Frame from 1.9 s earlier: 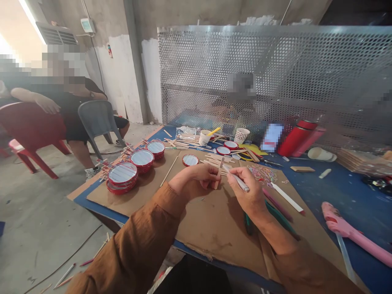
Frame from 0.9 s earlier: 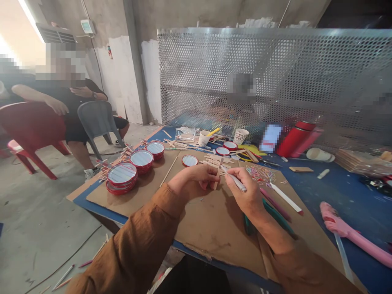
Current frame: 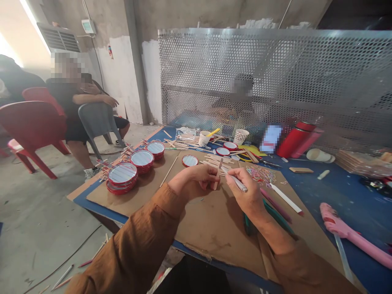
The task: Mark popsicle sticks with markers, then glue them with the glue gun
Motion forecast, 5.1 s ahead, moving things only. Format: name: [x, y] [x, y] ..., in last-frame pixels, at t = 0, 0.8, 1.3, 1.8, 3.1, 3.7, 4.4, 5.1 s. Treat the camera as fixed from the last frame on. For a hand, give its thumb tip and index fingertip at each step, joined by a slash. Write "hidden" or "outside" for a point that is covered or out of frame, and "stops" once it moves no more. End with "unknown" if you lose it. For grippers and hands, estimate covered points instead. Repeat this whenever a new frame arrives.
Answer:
white marker: [238, 183] [236, 183] [237, 183] [243, 181] [250, 172] [244, 181] [235, 181] [234, 182]
right hand: [228, 176]/[228, 176] [226, 176]/[226, 176] [227, 176]/[227, 176] [232, 172]/[229, 172] [241, 161]/[237, 162] [233, 168]/[228, 171] [226, 171]/[224, 172] [224, 172]/[223, 173]

